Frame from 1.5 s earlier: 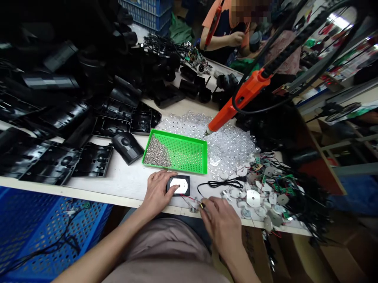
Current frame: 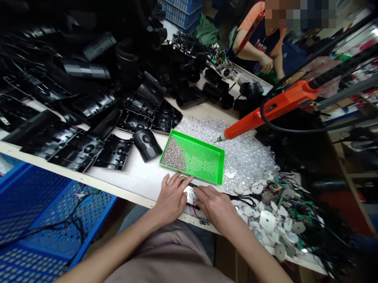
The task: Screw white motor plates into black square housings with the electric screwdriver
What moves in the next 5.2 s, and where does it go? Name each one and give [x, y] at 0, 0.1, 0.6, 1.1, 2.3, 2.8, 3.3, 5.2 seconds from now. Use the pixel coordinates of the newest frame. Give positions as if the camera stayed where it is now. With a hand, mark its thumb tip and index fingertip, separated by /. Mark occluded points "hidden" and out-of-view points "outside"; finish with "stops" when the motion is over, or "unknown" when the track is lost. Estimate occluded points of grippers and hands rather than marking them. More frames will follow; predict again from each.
orange electric screwdriver: [270, 110] [270, 110] [270, 110] [293, 148] [267, 158] [256, 180] [266, 198] [258, 195]
left hand: [184, 192]/[194, 177] [184, 194]/[193, 178] [183, 190]/[187, 176] [193, 192]/[196, 184] [193, 192]/[194, 183] [192, 192]/[194, 184] stops
right hand: [197, 198]/[193, 193] [194, 199]/[192, 193] [204, 195]/[198, 184] [241, 151]/[260, 129] [246, 164]/[233, 143] [237, 191]/[222, 164] [234, 188]/[214, 175] [227, 198]/[212, 178]

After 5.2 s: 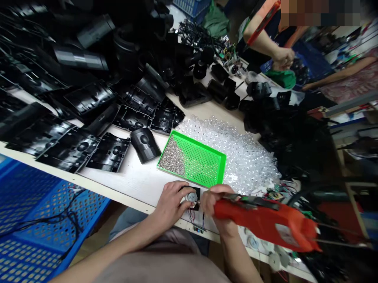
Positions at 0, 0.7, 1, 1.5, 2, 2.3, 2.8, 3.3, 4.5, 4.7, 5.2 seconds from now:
orange electric screwdriver: [266, 219] [244, 167] [287, 185] [239, 199] [273, 214] [243, 173] [276, 183] [244, 208] [249, 220] [250, 222] [354, 162]
left hand: [192, 198]/[195, 190] [186, 197]/[190, 183] [186, 198]/[190, 183] [185, 199]/[191, 183] [186, 198]/[190, 183] [185, 198]/[190, 183] [186, 198]/[191, 183] [186, 199]/[191, 184] [185, 200]/[190, 185] [187, 199]/[190, 184] [187, 206]/[190, 184]
right hand: [230, 217]/[214, 191] [215, 172]/[210, 160] [256, 188]/[237, 154] [212, 204]/[202, 183] [236, 198]/[218, 178] [219, 175]/[213, 159] [238, 184]/[231, 157] [223, 213]/[212, 177] unknown

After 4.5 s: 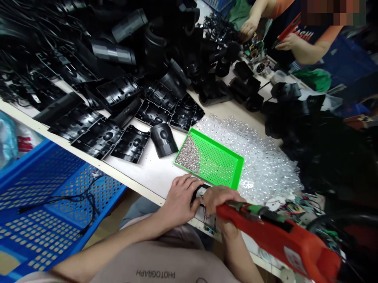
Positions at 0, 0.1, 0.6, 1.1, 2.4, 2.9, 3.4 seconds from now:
white motor plate with small circuit board and black cable: [203, 196] [204, 196] [206, 194] [239, 199] outside outside hidden
left hand: [199, 198]/[205, 184] [201, 198]/[205, 183] [200, 205]/[204, 183] [204, 213]/[208, 185] unknown

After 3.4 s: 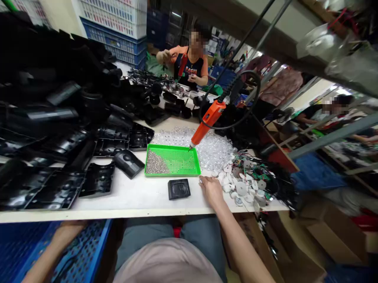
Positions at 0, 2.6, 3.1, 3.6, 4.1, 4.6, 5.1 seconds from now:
white motor plate with green circuit board and black cable: hidden hidden [272, 155] [277, 149] [229, 165] [223, 173] [209, 184]
right hand: [202, 183]/[200, 177] [258, 166]/[261, 166] [282, 153]/[278, 153] [286, 140]/[277, 140] [269, 181]/[274, 180] [293, 164]/[285, 158] [212, 189]/[205, 183]

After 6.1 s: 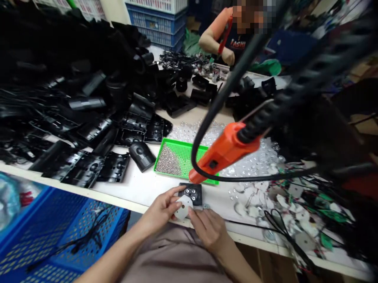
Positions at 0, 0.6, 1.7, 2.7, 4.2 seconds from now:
white motor plate with green circuit board and black cable: [183, 207] [190, 193] stops
left hand: [182, 201]/[185, 186] [185, 204]/[186, 181] [183, 190]/[184, 181] stops
right hand: [195, 217]/[189, 209] [196, 204]/[191, 197] [194, 202]/[190, 194] [196, 212]/[201, 206] [192, 195]/[188, 188]

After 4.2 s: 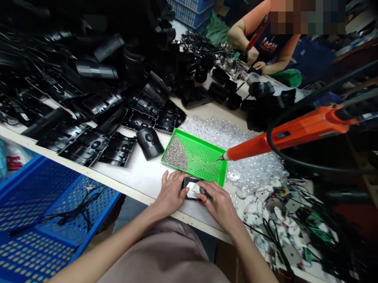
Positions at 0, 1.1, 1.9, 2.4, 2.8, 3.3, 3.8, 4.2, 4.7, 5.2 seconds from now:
orange electric screwdriver: [286, 135] [286, 135] [286, 135] [286, 135] [286, 135] [286, 135] [298, 161] [265, 157] [263, 162] [287, 161]
left hand: [186, 187]/[190, 178] [186, 188]/[191, 178] [194, 188]/[193, 177] [194, 189]/[193, 178] [194, 189]/[193, 179] [192, 191]/[191, 176] [196, 189]/[197, 180] stops
right hand: [199, 193]/[195, 185] [194, 192]/[193, 186] [200, 207]/[199, 206] [202, 206]/[203, 202] [195, 204]/[191, 208] [223, 180]/[277, 156] [249, 158]/[262, 143] [239, 162]/[233, 149] [235, 165]/[232, 155] [253, 164]/[248, 149]

